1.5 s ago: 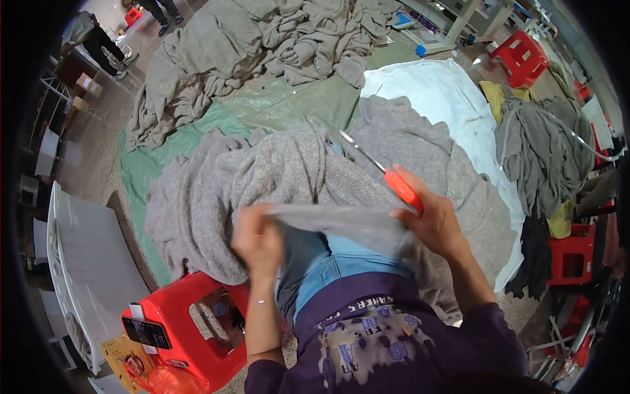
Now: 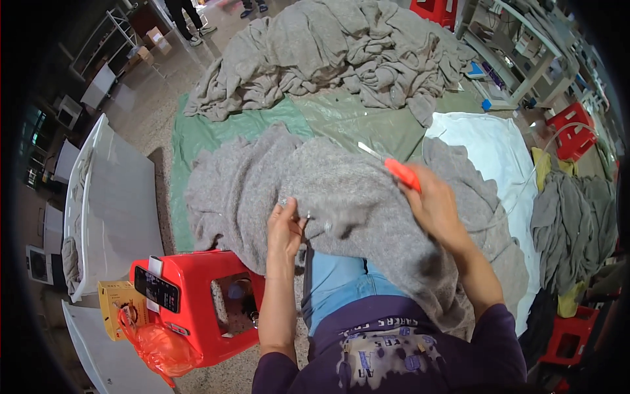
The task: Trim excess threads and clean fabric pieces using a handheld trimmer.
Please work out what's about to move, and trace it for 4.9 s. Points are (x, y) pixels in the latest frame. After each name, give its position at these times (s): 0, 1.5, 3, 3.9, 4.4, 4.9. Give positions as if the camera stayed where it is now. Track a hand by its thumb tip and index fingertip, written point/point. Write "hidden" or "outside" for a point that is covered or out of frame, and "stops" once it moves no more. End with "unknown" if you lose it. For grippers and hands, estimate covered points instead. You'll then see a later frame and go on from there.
orange-handled trimmer tool: (396, 168) (366, 253) (385, 252) (422, 231) (423, 223) (453, 220)
grey knit cardigan: (359, 207) (353, 203) (360, 210) (360, 222) (345, 210) (232, 79)
left hand: (293, 199)/(294, 192) (276, 224)/(282, 227) (321, 243)/(316, 238) (302, 253)/(300, 247) (249, 134)/(252, 134) (113, 91)/(112, 80)
right hand: (405, 186)/(408, 168) (374, 268)/(381, 256) (392, 266)/(399, 256) (416, 247)/(425, 238) (420, 237)/(428, 229) (446, 230)/(453, 219)

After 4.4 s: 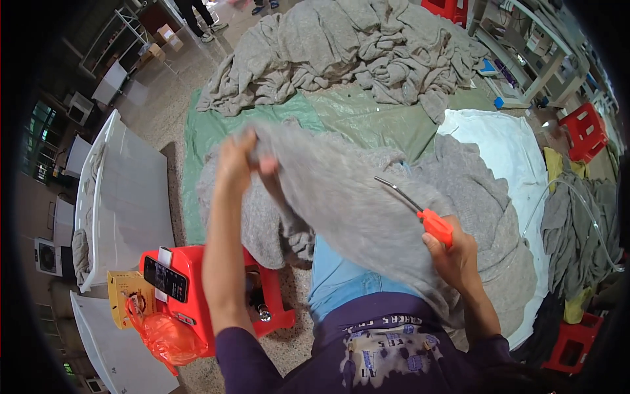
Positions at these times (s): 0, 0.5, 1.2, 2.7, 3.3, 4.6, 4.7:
orange-handled trimmer tool: (431, 222) (461, 220) (491, 242) (328, 291) (369, 253) (391, 272) (390, 270)
grey knit cardigan: (354, 207) (243, 76) (263, 188) stops
grey knit cardigan: hidden hidden (487, 253) (374, 201) (372, 216) stops
left hand: (259, 130)/(263, 130) (125, 90)/(123, 79) (268, 230)/(261, 225) (262, 93)/(280, 95) (317, 241)/(316, 244) (330, 260)/(333, 267) (330, 260)/(333, 267)
right hand: (427, 236)/(436, 228) (453, 229)/(461, 218) (474, 264)/(505, 238) (365, 300)/(347, 270) (385, 269)/(389, 257) (404, 283)/(412, 274) (404, 282)/(411, 273)

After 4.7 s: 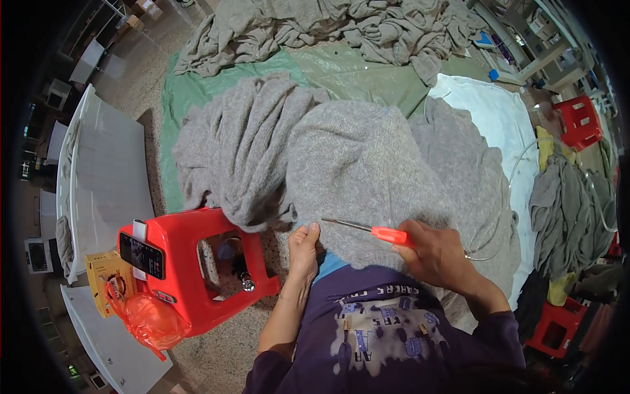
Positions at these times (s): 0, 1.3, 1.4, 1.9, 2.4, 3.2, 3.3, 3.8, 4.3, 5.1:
orange-handled trimmer tool: (384, 233) (419, 248) (433, 222) (451, 202) (422, 217) (370, 140) (357, 79) (402, 148) (395, 185) (381, 202)
grey knit cardigan: (362, 177) (365, 182) (369, 183) (382, 172) (338, 175) (364, 163) (362, 168) (357, 158) (358, 150) (361, 155)
left hand: (315, 222)/(319, 230) (309, 218)/(312, 217) (326, 220)/(315, 210) (339, 176)/(343, 170) (202, 147)/(203, 149) (324, 156)/(343, 155) (315, 160)/(331, 146) (279, 150)/(279, 139) (309, 178)/(290, 166) (265, 149)/(268, 156)
right hand: (399, 248)/(407, 238) (435, 257)/(439, 245) (441, 242)/(444, 229) (448, 222)/(449, 197) (417, 251)/(431, 204) (373, 192)/(367, 129) (362, 153)/(358, 82) (406, 166)/(409, 143) (404, 204)/(405, 178) (395, 218)/(397, 202)

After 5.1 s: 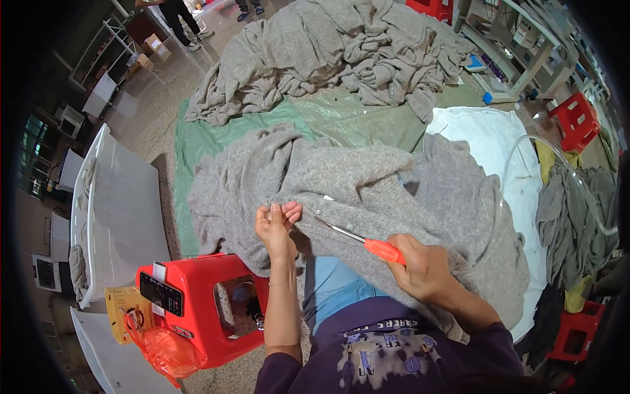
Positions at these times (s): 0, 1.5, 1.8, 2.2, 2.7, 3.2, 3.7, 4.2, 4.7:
orange-handled trimmer tool: (378, 248) (394, 236) (431, 221) (451, 204) (449, 202) (476, 239) (444, 255) (454, 260) (434, 274)
grey knit cardigan: (359, 205) (364, 209) (364, 210) (263, 171) (247, 194) stops
left hand: (273, 203)/(276, 209) (330, 223)/(307, 206) (312, 216)/(299, 200) (143, 146)/(145, 138) (241, 251)/(222, 243) (254, 259)/(230, 253) (396, 241)/(397, 229) (411, 231)/(413, 231) (404, 132)/(415, 137)
right hand: (392, 261)/(393, 247) (404, 250)/(411, 241) (429, 237)/(434, 226) (444, 219)/(450, 206) (445, 214)/(451, 197) (460, 260)/(483, 237) (438, 276)/(451, 250) (449, 278)/(459, 257) (427, 282)/(433, 259)

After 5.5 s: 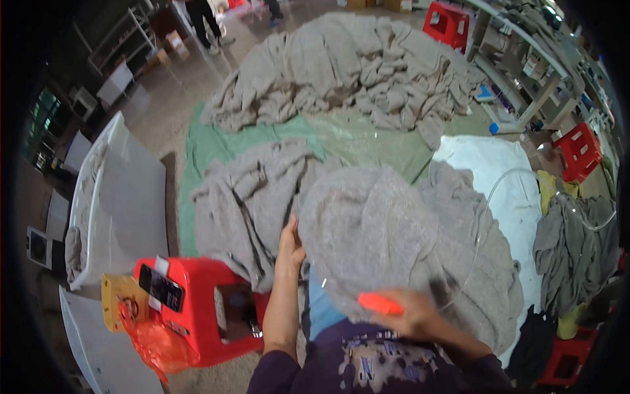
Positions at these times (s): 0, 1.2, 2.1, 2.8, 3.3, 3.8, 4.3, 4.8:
orange-handled trimmer tool: (374, 302) (374, 278) (379, 281) (383, 294) (394, 303) (393, 306) (399, 300) (406, 309)
left hand: (301, 215)/(310, 213) (311, 260)/(310, 256) (308, 259)/(305, 258) (302, 258)/(302, 255) (327, 285)/(322, 279) (327, 283)/(320, 285) (336, 288)/(332, 283) (343, 296)/(336, 305)
right hand: (378, 318)/(375, 292) (385, 290)/(394, 281) (386, 293)/(400, 287) (392, 305)/(403, 297) (403, 313)/(413, 303) (403, 315)/(415, 307) (405, 312)/(416, 303) (414, 321)/(429, 312)

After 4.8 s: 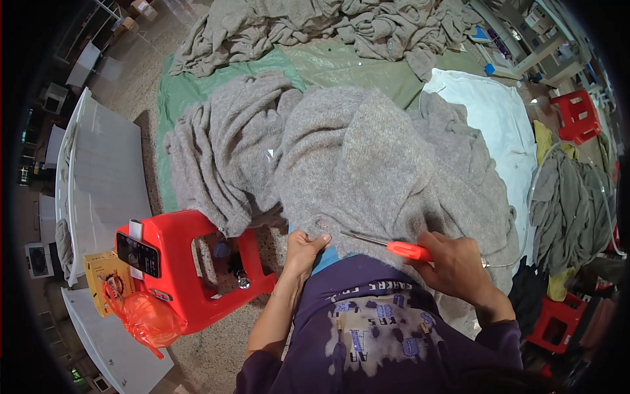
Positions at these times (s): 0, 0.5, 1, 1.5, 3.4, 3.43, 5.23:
orange-handled trimmer tool: (402, 248) (429, 203) (429, 202) (416, 218) (387, 191) (382, 196) (372, 215)
grey knit cardigan: (356, 172) (361, 164) (358, 158) (360, 158) (363, 146) (362, 146) (355, 153)
left hand: (330, 234)/(322, 244) (374, 259)/(366, 222) (241, 127)/(250, 127) (285, 175)/(275, 172) (284, 168)/(283, 159) (286, 169)/(285, 161) (309, 192)/(301, 190)
right hand: (411, 263)/(428, 254) (425, 220)/(430, 200) (420, 228)/(429, 196) (412, 248)/(421, 209) (396, 198)/(396, 178) (389, 206)/(390, 185) (376, 230)/(386, 219)

